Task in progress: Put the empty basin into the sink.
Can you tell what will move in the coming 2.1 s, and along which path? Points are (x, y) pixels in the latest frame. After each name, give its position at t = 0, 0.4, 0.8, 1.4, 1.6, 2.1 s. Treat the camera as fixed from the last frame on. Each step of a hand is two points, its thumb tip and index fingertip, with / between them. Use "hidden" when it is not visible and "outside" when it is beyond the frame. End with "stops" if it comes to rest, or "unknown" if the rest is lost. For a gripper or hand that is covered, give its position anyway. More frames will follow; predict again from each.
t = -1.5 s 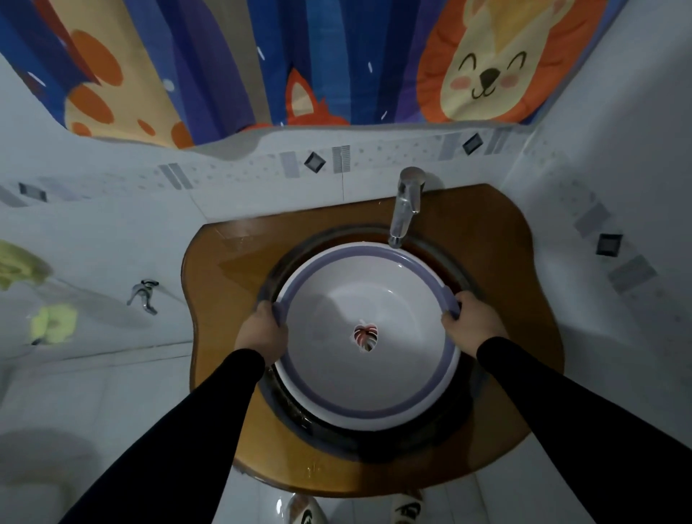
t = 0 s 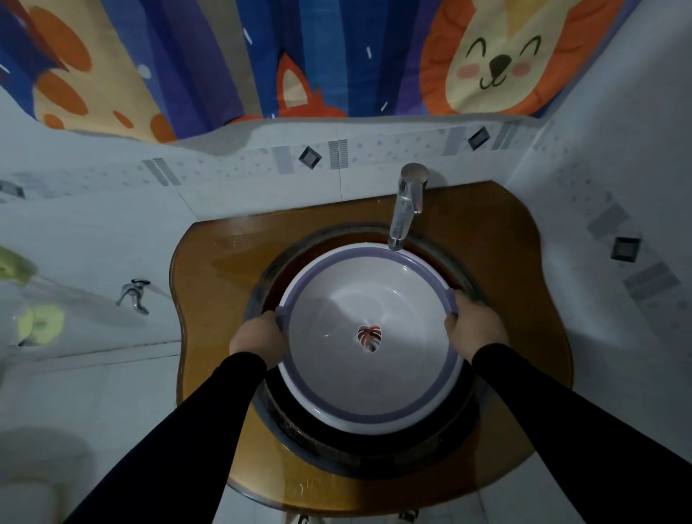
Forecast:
left hand: (280, 328)/(275, 331) (282, 322)/(275, 329) (281, 322)/(275, 331) (281, 320)/(275, 334) (281, 320)/(275, 335) (280, 311)/(271, 329)
right hand: (451, 308)/(454, 285) (452, 308)/(458, 293) (450, 311)/(458, 297) (446, 310)/(454, 297) (445, 312)/(453, 298) (451, 305)/(457, 307)

